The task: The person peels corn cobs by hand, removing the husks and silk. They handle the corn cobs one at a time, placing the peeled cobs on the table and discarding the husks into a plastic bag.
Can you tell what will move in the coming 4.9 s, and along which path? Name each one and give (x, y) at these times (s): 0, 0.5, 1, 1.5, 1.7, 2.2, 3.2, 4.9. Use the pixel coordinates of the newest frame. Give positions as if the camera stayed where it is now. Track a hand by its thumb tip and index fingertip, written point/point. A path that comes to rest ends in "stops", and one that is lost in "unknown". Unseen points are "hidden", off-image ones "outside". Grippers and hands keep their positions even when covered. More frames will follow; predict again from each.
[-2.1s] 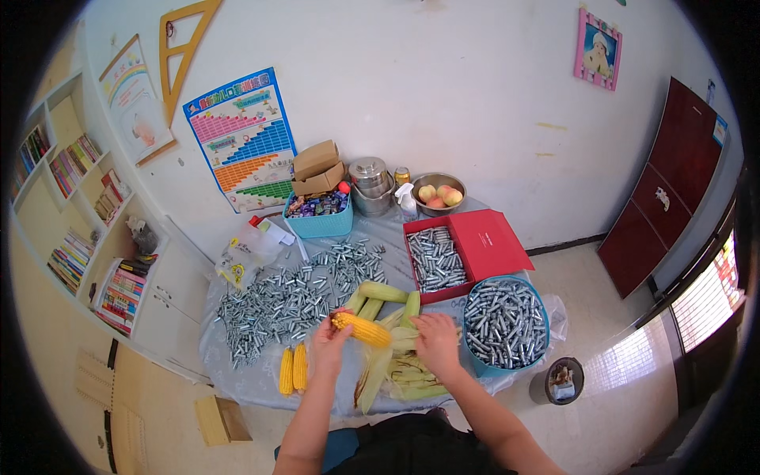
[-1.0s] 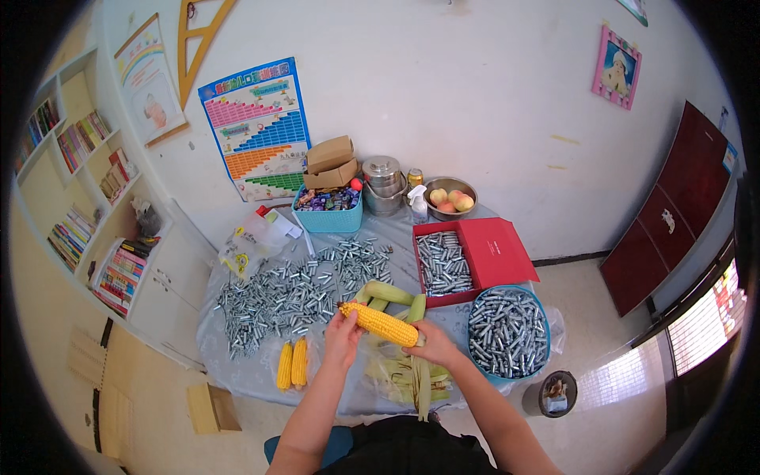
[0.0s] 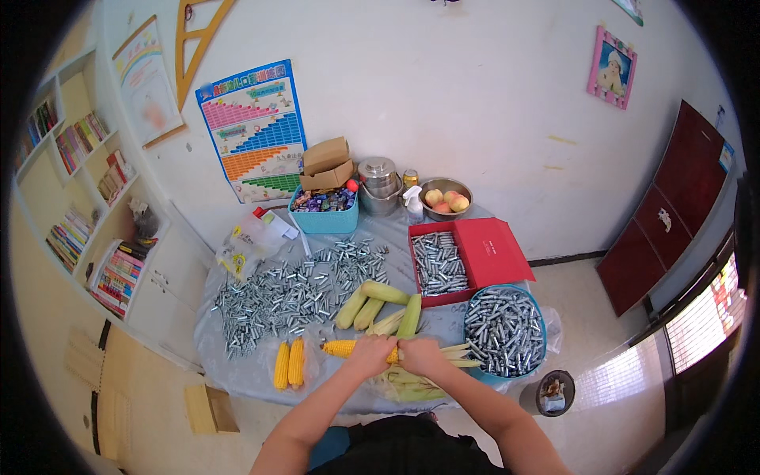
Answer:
yellow corn cob: (360, 349) (375, 364) (370, 367) (362, 339) (348, 341) (344, 346) (359, 358) (392, 352)
bunch of green corn husks: (449, 354) (442, 345) (430, 349) (425, 331) (416, 352) (407, 367) (411, 372) hidden
left hand: (388, 361)/(391, 346) (385, 379)/(389, 361) (389, 379)/(395, 362) (376, 330)/(373, 318) (357, 324)/(352, 316) (327, 321)/(333, 320) (339, 325)/(349, 331) (364, 355)/(368, 355)
right hand: (399, 357)/(404, 351) (404, 366)/(404, 361) (404, 365)/(400, 358) (416, 330)/(415, 327) (401, 358)/(398, 346) (405, 369)/(402, 350) (429, 320)/(420, 329) (432, 323)/(430, 340)

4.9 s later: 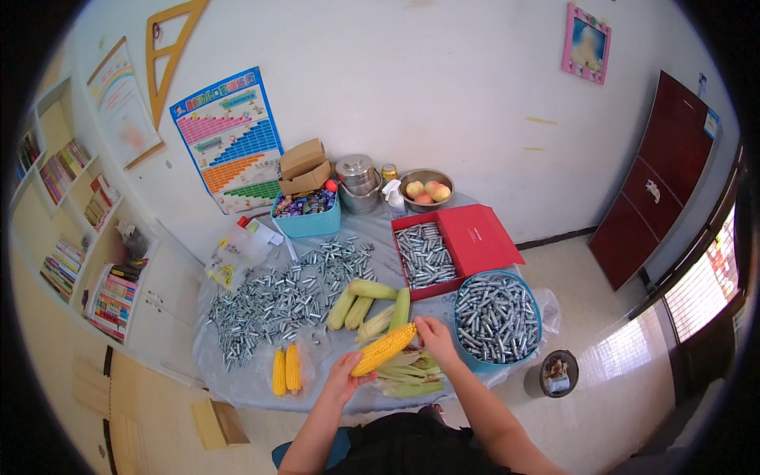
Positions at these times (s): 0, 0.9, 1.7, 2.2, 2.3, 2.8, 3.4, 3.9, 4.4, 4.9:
yellow corn cob: (385, 349) (362, 332) (383, 338) (385, 341) (384, 341) (382, 335) (361, 338) (369, 335) stops
left hand: (357, 355)/(361, 355) (338, 343)/(358, 343) (379, 362)/(364, 351) (380, 360)/(364, 348) (378, 359)/(364, 348) (357, 349)/(372, 347) (347, 352)/(369, 350) (354, 352)/(373, 355) (357, 351)/(381, 354) (356, 352)/(380, 355)
right hand: (421, 316)/(421, 334) (402, 362)/(408, 359) (396, 337)/(400, 344) (408, 328)/(413, 334) (410, 326)/(414, 332) (390, 346)/(387, 344) (417, 330)/(414, 336) (373, 362)/(380, 361) (396, 339)/(396, 340) (409, 330)/(406, 328)

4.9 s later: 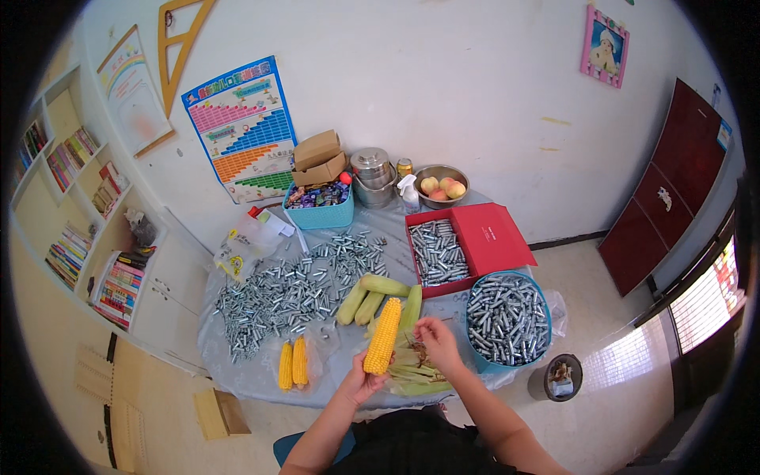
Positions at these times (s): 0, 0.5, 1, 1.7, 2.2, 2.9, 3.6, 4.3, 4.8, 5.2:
yellow corn cob: (382, 337) (385, 338) (377, 335) (292, 360) (319, 361) stops
left hand: (366, 348)/(390, 353) (367, 350)/(387, 354) (362, 348)/(385, 352) (295, 373)/(285, 370) (331, 380)/(311, 366) (338, 375)/(327, 363) (394, 351)/(391, 347) (402, 360)/(399, 357) (386, 358)/(382, 354) (413, 358)/(411, 352)
right hand: (420, 328)/(417, 326) (392, 362)/(389, 354) (406, 350)/(408, 347) (424, 348)/(424, 347) (425, 360)/(425, 355) (420, 362)/(417, 350) (439, 337)/(425, 340) (441, 336)/(424, 340) (447, 334)/(429, 335) (437, 337)/(417, 341)

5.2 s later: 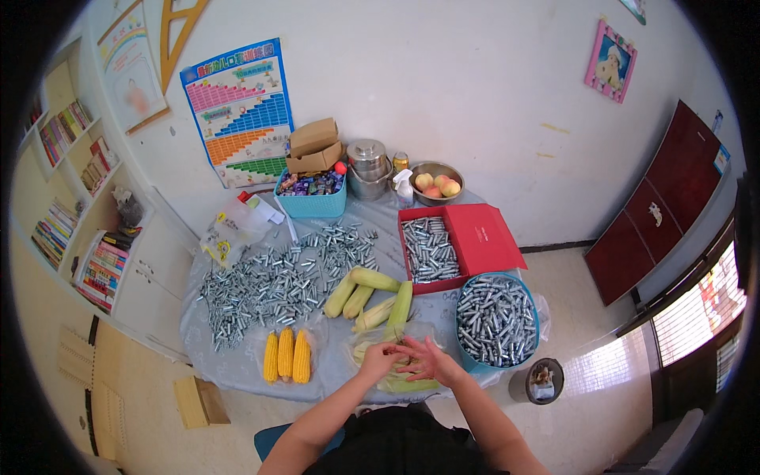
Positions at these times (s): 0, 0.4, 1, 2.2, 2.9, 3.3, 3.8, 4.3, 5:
corn cob with green husk: (400, 308) (400, 308) (400, 308) (397, 302) (380, 327) (379, 336) (383, 349) (374, 342) (342, 316)
left hand: (402, 355)/(399, 348) (371, 353)/(370, 348) (378, 365)/(390, 345) (400, 316)/(390, 307) (380, 343)/(372, 318) (381, 351)/(374, 328) (383, 344)/(382, 329) (353, 321)/(361, 311) (311, 297)/(317, 293)
right hand: (428, 335)/(407, 338) (431, 344)/(427, 337) (398, 355)/(400, 346) (427, 356)/(422, 340) (395, 323)/(395, 314) (394, 326)/(395, 324) (390, 332)/(390, 334) (383, 334)/(387, 340) (431, 342)/(436, 340)

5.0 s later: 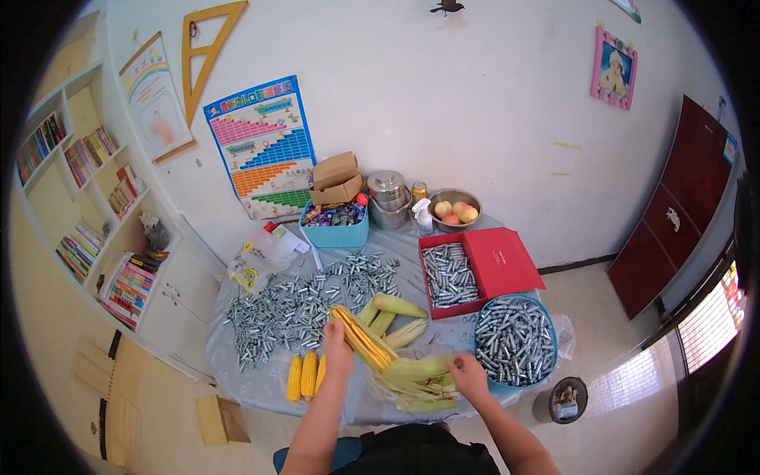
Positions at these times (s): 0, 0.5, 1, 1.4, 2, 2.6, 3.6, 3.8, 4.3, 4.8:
corn cob with green husk: (363, 338) (398, 351) (399, 353) (396, 356) (388, 349) (367, 338) (403, 357) (397, 351) (398, 360) (373, 345)
left hand: (335, 321)/(340, 317) (385, 336)/(386, 324) (392, 341)/(390, 326) (386, 338)/(390, 329) (390, 339)/(385, 325) (338, 323)/(343, 319) (410, 360)/(405, 342) (402, 359)/(397, 340) (407, 365)/(400, 347) (348, 341)/(347, 326)
right hand: (449, 364)/(455, 362) (402, 338)/(402, 328) (410, 336)/(411, 336) (407, 339)/(408, 335) (407, 340)/(403, 342) (458, 359)/(455, 360) (423, 334)/(418, 337) (440, 332)/(434, 332) (409, 352)/(408, 350) (478, 350)/(475, 350)

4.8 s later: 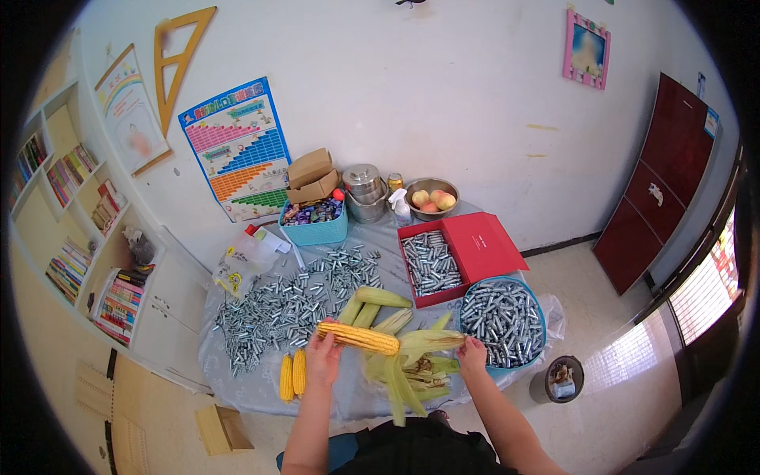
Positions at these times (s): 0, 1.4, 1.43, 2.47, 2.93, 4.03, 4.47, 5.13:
corn cob with green husk: (359, 337) (370, 336) (370, 337) (351, 331) (362, 333) (378, 335) (367, 333) (352, 351)
left hand: (333, 335)/(331, 320) (360, 338)/(349, 317) (363, 340)/(351, 319) (351, 336)/(335, 318) (364, 340)/(348, 319) (373, 335)/(357, 319) (357, 337)/(338, 314) (381, 360)/(381, 348)
right hand: (466, 336)/(462, 336) (391, 355)/(401, 331) (392, 355)/(401, 331) (442, 331)/(442, 330) (401, 352)/(406, 325) (399, 351)/(411, 325) (404, 351)/(409, 340) (398, 355)/(401, 351)

